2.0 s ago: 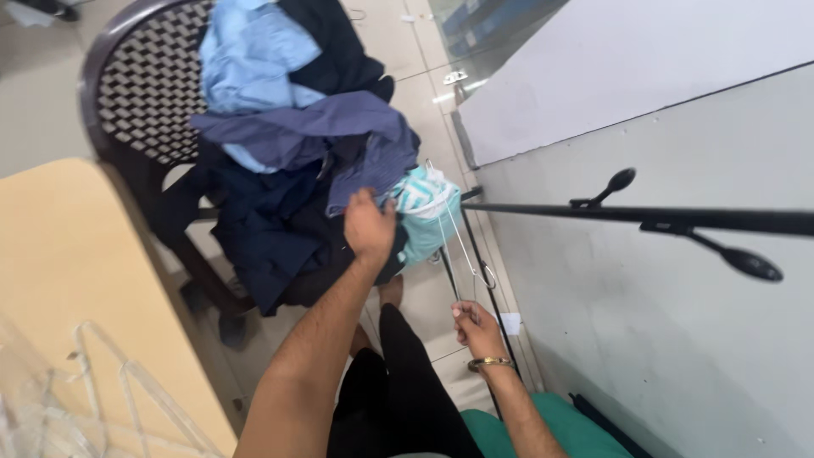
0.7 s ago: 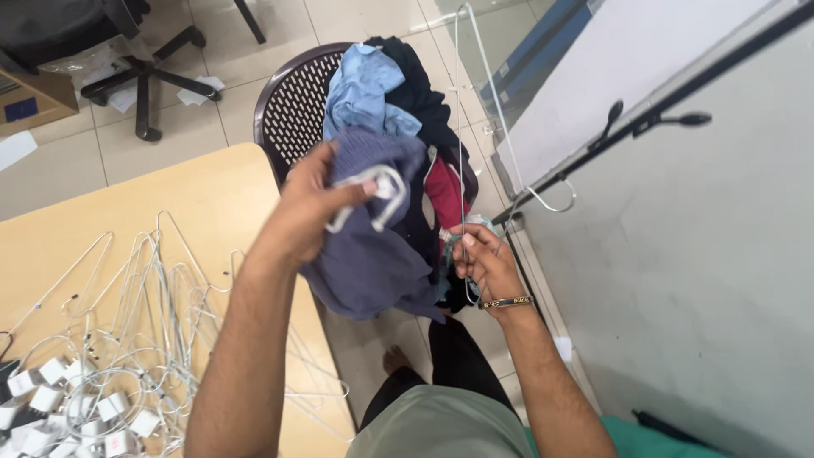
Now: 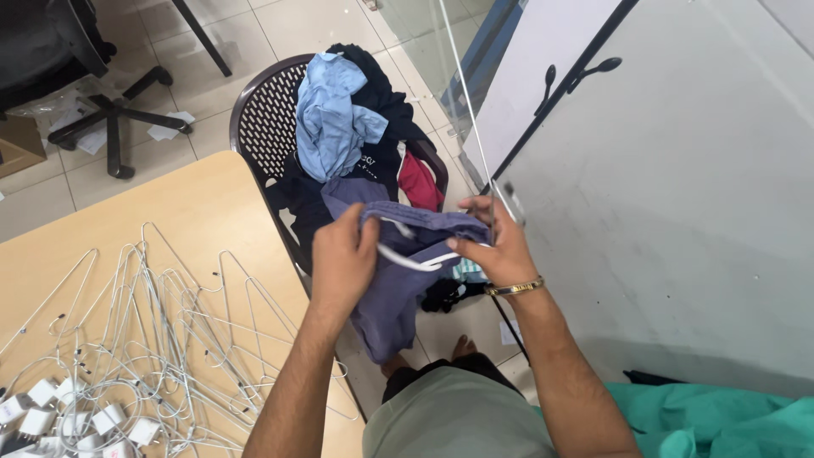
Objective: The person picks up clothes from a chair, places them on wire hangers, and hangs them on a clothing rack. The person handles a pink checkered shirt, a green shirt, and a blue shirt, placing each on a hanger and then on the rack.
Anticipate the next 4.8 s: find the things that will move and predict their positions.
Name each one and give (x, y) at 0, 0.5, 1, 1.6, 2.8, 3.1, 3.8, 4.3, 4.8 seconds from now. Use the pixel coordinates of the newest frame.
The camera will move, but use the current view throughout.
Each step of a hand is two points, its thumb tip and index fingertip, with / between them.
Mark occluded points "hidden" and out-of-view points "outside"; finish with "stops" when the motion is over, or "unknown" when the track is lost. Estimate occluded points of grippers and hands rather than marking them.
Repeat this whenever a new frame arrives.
purple drawstring shorts: (397, 261) (412, 249) (495, 264) (503, 245) (524, 275) (498, 251) (511, 259) (547, 265) (511, 321)
white wire hanger: (464, 127) (610, 119) (458, 136) (691, 95) (716, 146) (660, 142) (653, 131) (733, 159) (793, 345)
left hand: (373, 213)/(369, 215) (379, 181)/(382, 193) (518, 219)/(516, 208) (439, 254)/(430, 245) (465, 247)/(443, 240) (437, 191)/(413, 208) (420, 234)/(410, 190) (495, 210)/(497, 197) (521, 242)/(519, 230)
right hand: (451, 244)/(460, 205) (553, 243)/(557, 210) (509, 233)/(523, 191) (589, 218)/(608, 184) (620, 249)/(652, 219) (590, 237)/(623, 207) (631, 236)/(664, 188) (652, 261)/(681, 223) (596, 323)/(610, 298)

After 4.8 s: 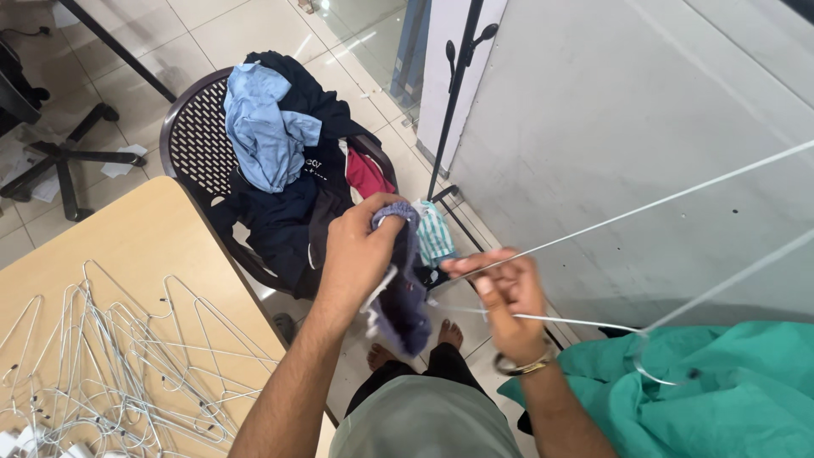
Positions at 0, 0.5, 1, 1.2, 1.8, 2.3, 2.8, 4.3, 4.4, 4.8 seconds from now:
purple drawstring shorts: (401, 290) (403, 270) (409, 279) (412, 282) (439, 281) (557, 308) (673, 330) (667, 260) (678, 257) (693, 252)
white wire hanger: (649, 274) (488, 352) (433, 305) (437, 290) (470, 282) (570, 307) (661, 309) (668, 222) (679, 216) (685, 223)
left hand: (398, 212)/(402, 202) (411, 223)/(411, 215) (384, 238)/(419, 239) (354, 205)/(408, 256) (445, 223)/(426, 247) (588, 244)/(593, 239) (676, 234)/(684, 215) (673, 190)/(695, 167) (693, 190)/(722, 171) (705, 170)/(689, 167)
right hand: (485, 281)/(491, 255) (414, 296)/(418, 272) (439, 324)/(429, 300) (447, 318)/(438, 307) (485, 312)/(489, 292) (615, 354)/(607, 341) (724, 350)/(708, 341) (706, 233)/(691, 221) (714, 229)/(698, 217) (747, 246)/(750, 210)

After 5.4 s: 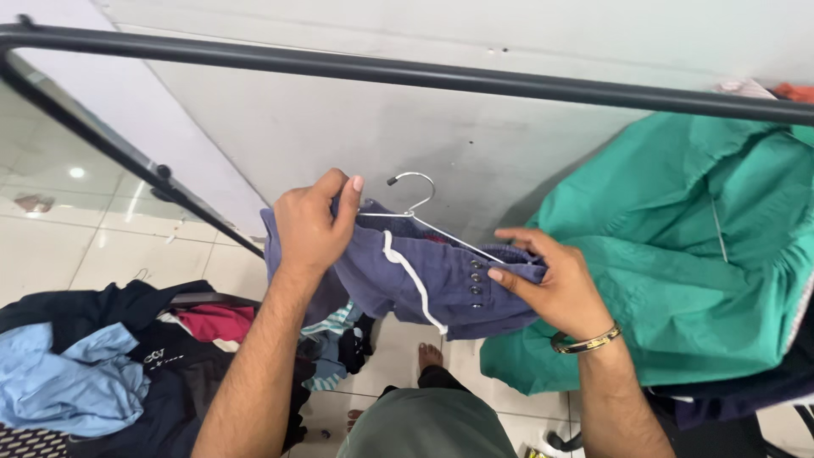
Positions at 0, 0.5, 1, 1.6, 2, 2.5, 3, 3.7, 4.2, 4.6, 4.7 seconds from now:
purple drawstring shorts: (413, 274) (454, 287) (446, 287) (519, 281) (620, 302) (630, 322) (625, 311) (466, 254) stops
white wire hanger: (413, 221) (451, 251) (471, 231) (611, 207) (806, 158) (794, 155) (791, 156) hidden hidden hidden hidden
left hand: (357, 177)/(342, 200) (426, 209)/(404, 219) (450, 219)/(416, 205) (583, 200)/(530, 125) (745, 216)/(706, 127) (762, 209)/(718, 141) (752, 207)/(699, 148) (400, 294)/(369, 270) (265, 397)/(231, 397) (274, 370)/(270, 376) (280, 361)/(281, 369)
right hand: (493, 277)/(498, 234) (547, 255)/(543, 245) (537, 311)/(535, 279) (656, 313)/(648, 297) outside (804, 245)/outside (796, 271)/outside (437, 319)/(447, 296) (263, 378)/(267, 337) (268, 340)/(293, 317) (276, 330)/(304, 317)

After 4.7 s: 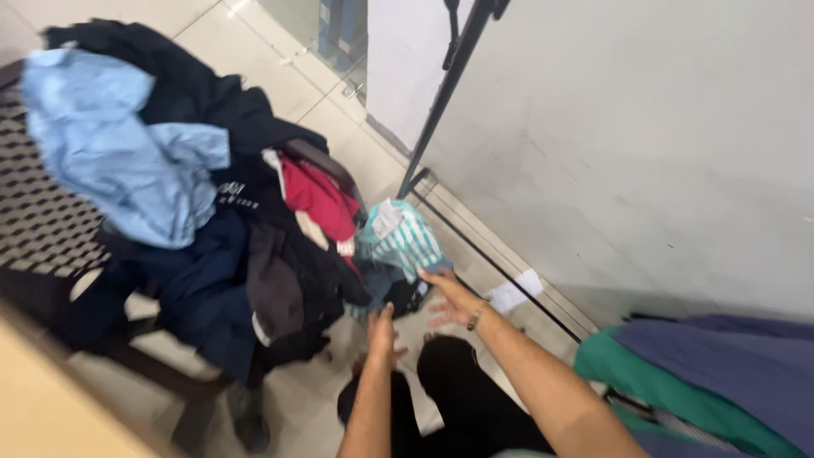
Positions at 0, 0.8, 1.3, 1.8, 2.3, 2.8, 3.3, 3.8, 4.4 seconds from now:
bundle of mint and teal-striped clothes: (398, 244) (395, 245) (412, 262) (443, 266) (253, 250) (214, 257) stops
white shirt: hidden (396, 235) (425, 272) (451, 320) (264, 391) (248, 300) (256, 297) (252, 311) (291, 363)
left hand: (391, 303)/(375, 306) (380, 246)/(377, 257) (407, 273)/(402, 271) (409, 295)/(405, 290) (164, 331)/(153, 312) (222, 305)/(199, 315) (235, 311)/(228, 314) (296, 410)/(276, 407) (252, 350)/(265, 329)
right hand: (422, 274)/(439, 270) (415, 240)/(410, 260) (435, 259)/(435, 266) (460, 267)/(462, 257) (282, 294)/(286, 259) (270, 321)/(268, 310) (264, 325)/(266, 320) (262, 277)/(255, 289) (298, 363)/(295, 361)

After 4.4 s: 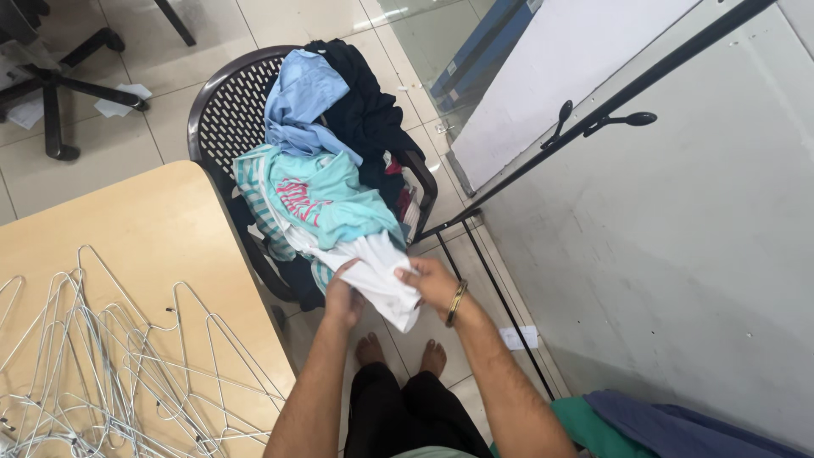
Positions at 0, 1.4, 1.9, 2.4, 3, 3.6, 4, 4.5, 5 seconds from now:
bundle of mint and teal-striped clothes: (315, 204) (356, 229) (321, 239) stops
white shirt: (379, 277) (184, 183) (327, 331) (456, 344) (488, 372) (408, 389) (358, 424) (339, 428) (347, 443)
white wire hanger: (219, 359) (219, 359) (219, 359) (219, 359) (219, 359) (219, 359) (219, 359) (219, 359) (263, 379)
left hand: (354, 262)/(360, 255) (124, 246)/(155, 263) (233, 391)/(265, 387) (274, 357)/(375, 335) (309, 393)/(374, 357) (332, 420)/(336, 380) (364, 443)/(320, 423) (372, 408)/(376, 421) (378, 410)/(385, 408)
right hand: (396, 273)/(390, 273) (345, 230)/(348, 209) (389, 325)/(356, 275) (641, 237)/(630, 221) (617, 296)/(589, 281) (453, 326)/(441, 320) (339, 401)/(331, 399) (271, 431)/(244, 416) (286, 413)/(291, 400)

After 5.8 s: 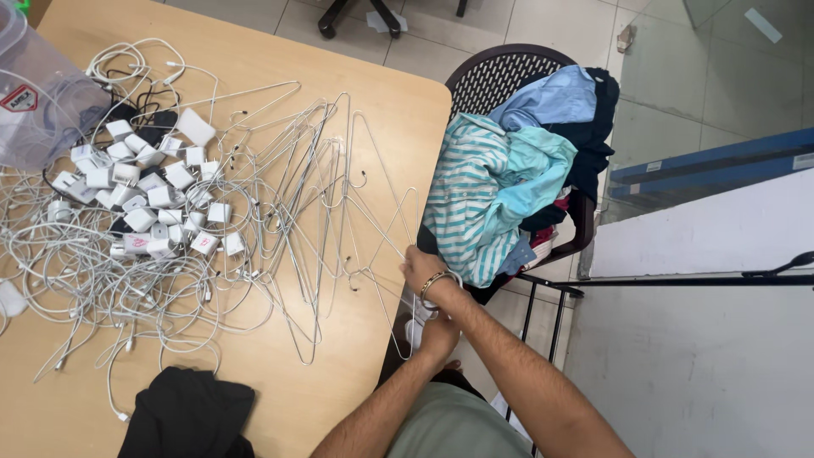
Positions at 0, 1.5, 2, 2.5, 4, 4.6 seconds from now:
white shirt: (420, 324) (409, 347) (406, 350) (410, 342) (396, 346) (399, 295)
white wire hanger: (394, 267) (389, 267) (375, 255) (379, 266) (383, 273) (405, 257)
left hand: (465, 314)/(459, 313) (460, 336)/(459, 343) (463, 340)/(460, 356) (384, 314)/(361, 320) (367, 278)/(356, 279) (359, 245)/(323, 229)
right hand: (399, 261)/(408, 256) (379, 296)/(378, 292) (370, 310)/(367, 305) (372, 299)/(368, 294) (381, 306)/(379, 304) (416, 324)/(413, 319)

